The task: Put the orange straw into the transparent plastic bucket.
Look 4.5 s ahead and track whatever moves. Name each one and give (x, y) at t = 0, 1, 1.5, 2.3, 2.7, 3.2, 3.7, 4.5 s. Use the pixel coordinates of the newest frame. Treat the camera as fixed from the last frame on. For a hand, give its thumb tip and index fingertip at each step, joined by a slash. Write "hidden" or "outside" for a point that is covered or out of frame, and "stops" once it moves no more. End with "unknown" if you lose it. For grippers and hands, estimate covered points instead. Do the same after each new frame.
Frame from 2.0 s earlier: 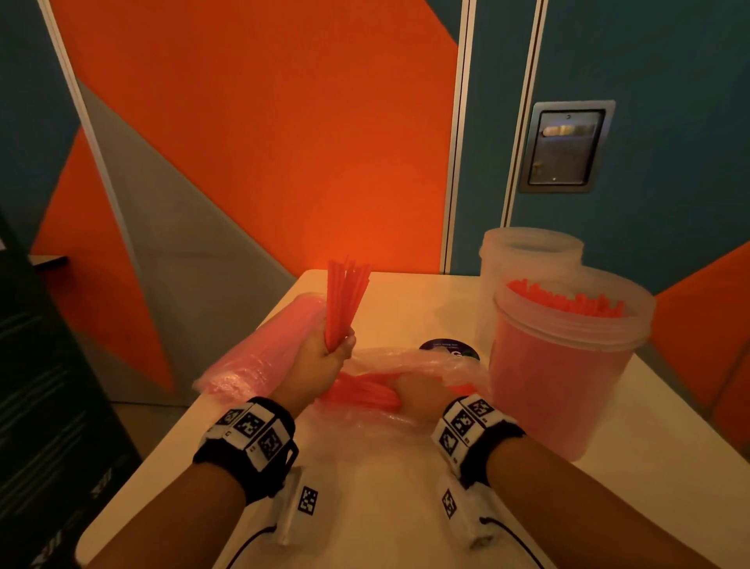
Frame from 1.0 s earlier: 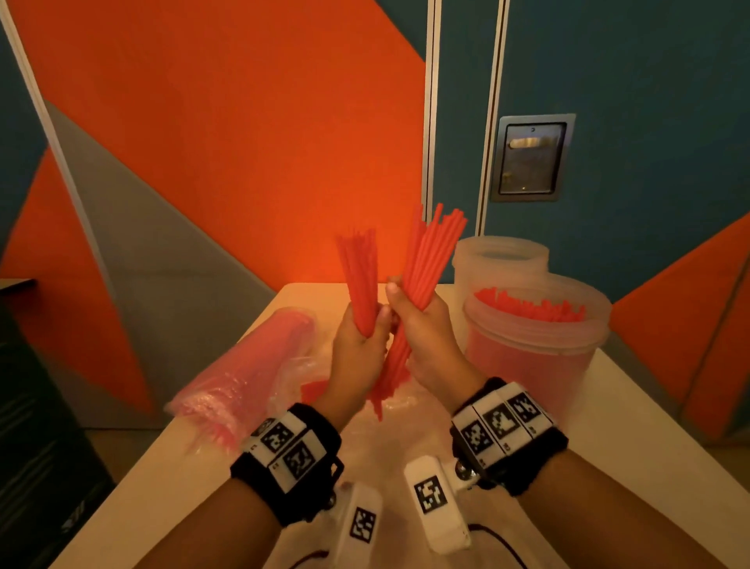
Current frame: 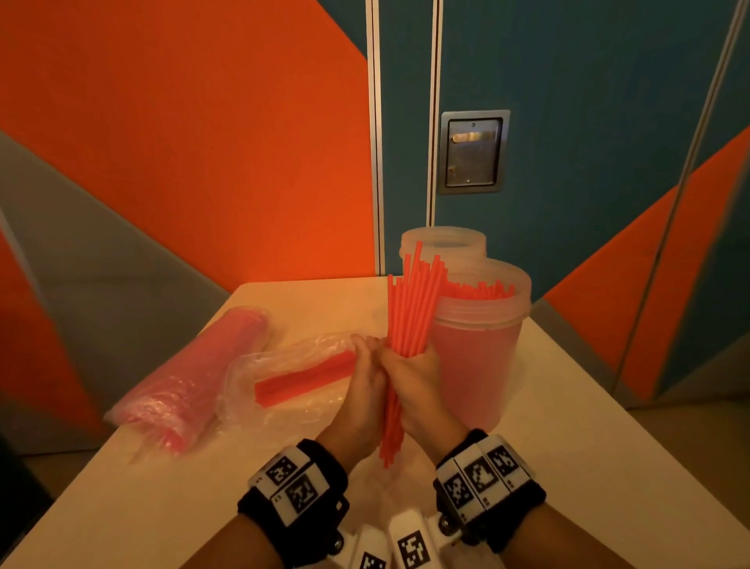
bunch of orange straws: (404, 346) (382, 381) (377, 384) (378, 419) (376, 266) (474, 211) (475, 282) hidden
left hand: (357, 334)/(415, 338) (409, 373)/(382, 329) (401, 369)/(387, 339) (408, 382)/(399, 363) (415, 246)/(409, 237) (510, 170)/(503, 159) (506, 285)/(505, 256) (438, 209)/(443, 200)
right hand: (366, 342)/(383, 333) (358, 408)/(364, 373) (394, 282)/(383, 257) (339, 343)/(343, 348) (346, 185)/(376, 183) (451, 103)/(457, 110) (453, 233)/(462, 237) (464, 229)/(446, 240)

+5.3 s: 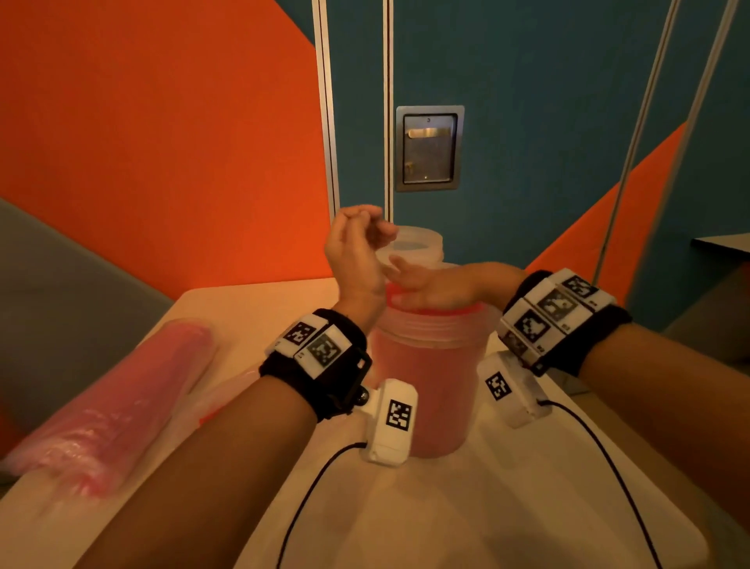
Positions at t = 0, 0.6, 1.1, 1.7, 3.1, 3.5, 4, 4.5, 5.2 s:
bunch of orange straws: (214, 415) (214, 415) (214, 415) (240, 423) (246, 321) (264, 315) (269, 311) (225, 323) (320, 312)
clear plastic bag: (217, 405) (270, 402) (269, 405) (274, 406) (218, 390) (211, 388) (209, 439) stops
left hand: (361, 218)/(377, 215) (261, 421)/(273, 422) (242, 428)/(242, 411) (277, 439)/(268, 428) (233, 367)/(235, 371) (225, 389)/(225, 388) (205, 383)/(211, 390) (273, 344)/(275, 355) (311, 471)/(308, 458)
right hand: (388, 299)/(382, 265) (271, 418)/(273, 419) (302, 424)/(296, 430) (283, 425)/(278, 419) (278, 323)/(271, 318) (298, 323)/(289, 317) (301, 309)/(295, 308) (247, 309)/(258, 314) (317, 272)/(317, 280)

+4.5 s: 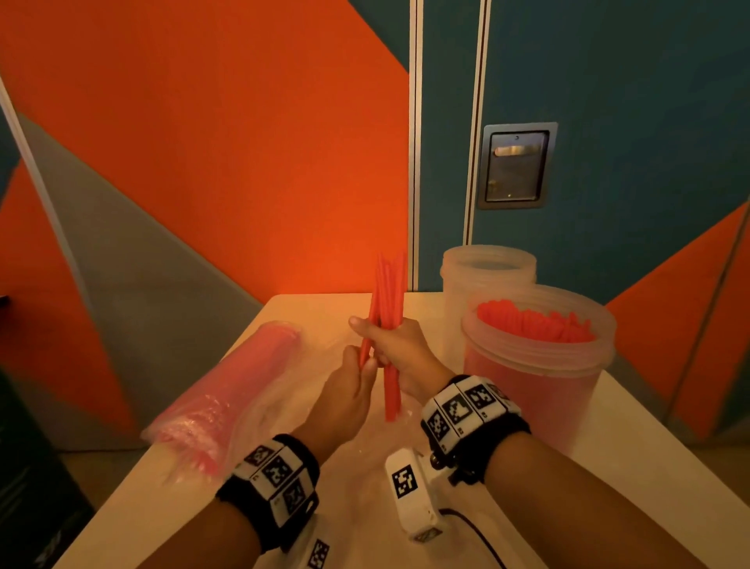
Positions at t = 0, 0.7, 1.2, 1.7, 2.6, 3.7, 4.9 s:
bunch of orange straws: (389, 334) (457, 317) (461, 416) (455, 482) (428, 480) (566, 227) (575, 287)
left hand: (374, 354)/(370, 365) (398, 485)/(396, 470) (407, 351)/(414, 354) (521, 437)/(468, 352) (441, 413)/(434, 418) (591, 167)/(581, 192) (606, 241)/(588, 217)
right hand: (351, 319)/(359, 324) (422, 289)/(422, 296) (421, 378)/(420, 374) (423, 452)/(420, 433) (450, 431)/(433, 406) (565, 71)/(567, 92) (554, 169)/(564, 183)

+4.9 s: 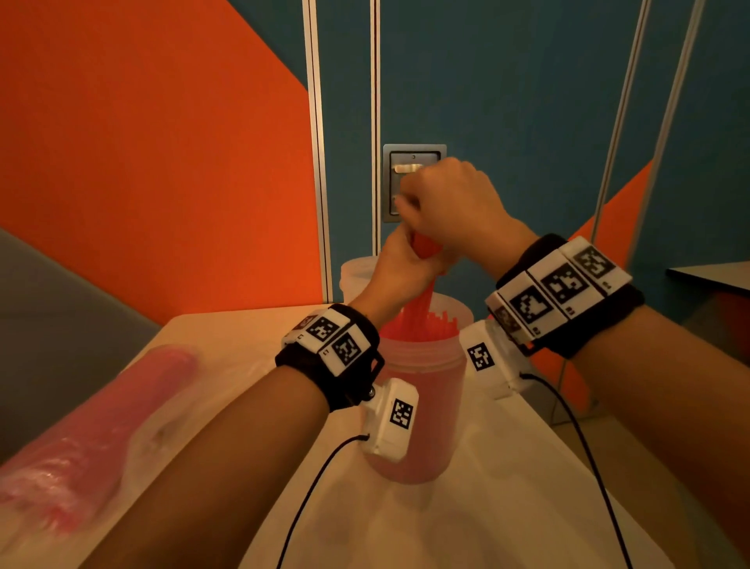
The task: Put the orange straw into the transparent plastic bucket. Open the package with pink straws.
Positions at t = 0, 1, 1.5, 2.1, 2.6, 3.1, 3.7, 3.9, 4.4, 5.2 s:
transparent bucket of orange straws: (417, 387) (405, 395) (391, 347) (384, 347) (360, 367) (381, 382) (425, 346) stops
package of pink straws: (100, 434) (100, 434) (100, 434) (100, 434) (100, 434) (100, 434) (100, 434) (100, 434) (83, 426) (116, 325)
clear plastic bag: (199, 399) (199, 399) (199, 399) (199, 399) (199, 399) (199, 399) (199, 399) (199, 399) (247, 398) (200, 390)
left hand: (453, 251)/(439, 231) (357, 302)/(359, 292) (342, 299)/(351, 286) (331, 304)/(346, 289) (314, 290)/(318, 308) (292, 307)/(297, 316) (240, 477)/(240, 447) (254, 505)/(246, 464) (159, 407)/(178, 390) (31, 385)/(37, 381)
right hand: (400, 189)/(413, 202) (406, 262)/(405, 270) (436, 309)/(433, 297) (359, 354)/(355, 350) (345, 350)/(331, 333) (367, 360)/(357, 329) (362, 322)/(355, 267) (310, 332)/(310, 306) (273, 446)/(258, 428) (185, 375)/(198, 353)

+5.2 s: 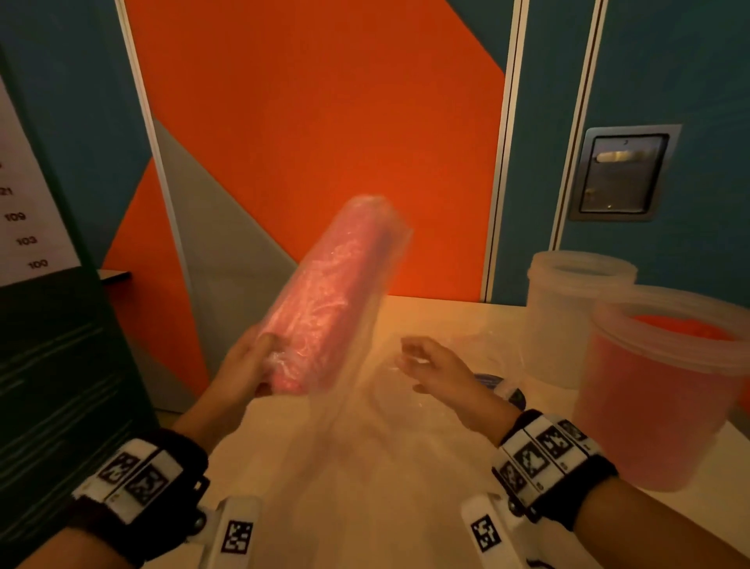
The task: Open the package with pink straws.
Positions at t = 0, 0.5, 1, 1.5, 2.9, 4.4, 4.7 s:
package of pink straws: (334, 296) (469, 324) (482, 438) (477, 431) (531, 437) (535, 455) (532, 464)
left hand: (288, 335)/(290, 332) (389, 341)/(389, 319) (488, 388)/(462, 395) (448, 425)/(455, 424) (397, 384)/(380, 385) (411, 399)/(376, 385) (443, 444)/(412, 414)
right hand: (393, 353)/(398, 334) (482, 322)/(489, 320) (498, 400)/(503, 411) (458, 441)/(479, 431) (609, 402)/(654, 425) (647, 445)/(662, 441) (614, 456)/(641, 443)

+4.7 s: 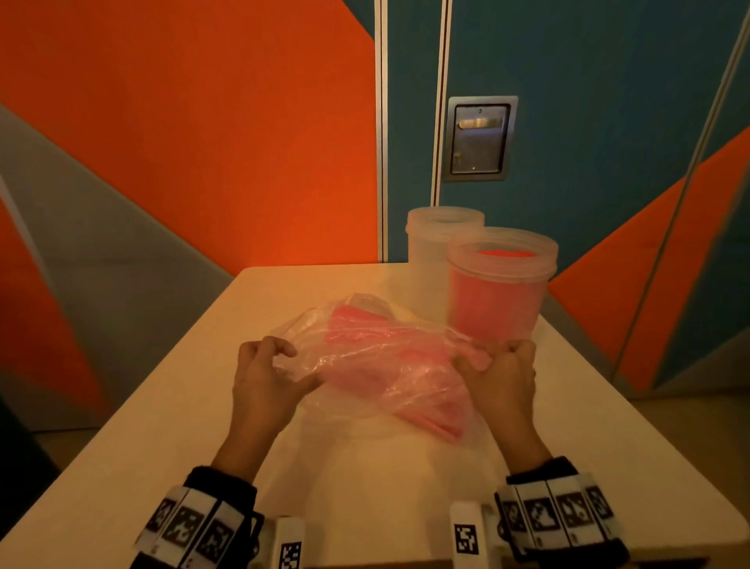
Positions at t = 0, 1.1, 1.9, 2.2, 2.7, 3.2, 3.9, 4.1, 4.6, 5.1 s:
package of pink straws: (393, 370) (395, 395) (401, 392) (403, 386) (401, 376) (402, 387) (388, 381) (393, 378) (401, 385) (406, 383)
left hand: (326, 373)/(297, 353) (304, 371)/(306, 367) (321, 349)/(294, 383) (325, 347)/(336, 338) (294, 310)/(329, 321) (332, 374)/(297, 353) (315, 351)/(339, 347) (331, 348)/(320, 308) (317, 385)/(347, 352) (326, 385)/(335, 359)
right hand: (456, 354)/(476, 342) (467, 403)/(459, 375) (482, 365)/(496, 372) (465, 357)/(461, 354) (478, 334)/(455, 333) (456, 383)/(492, 349) (427, 385)/(435, 375) (409, 412)/(433, 345) (487, 377)/(476, 370) (491, 384)/(473, 359)

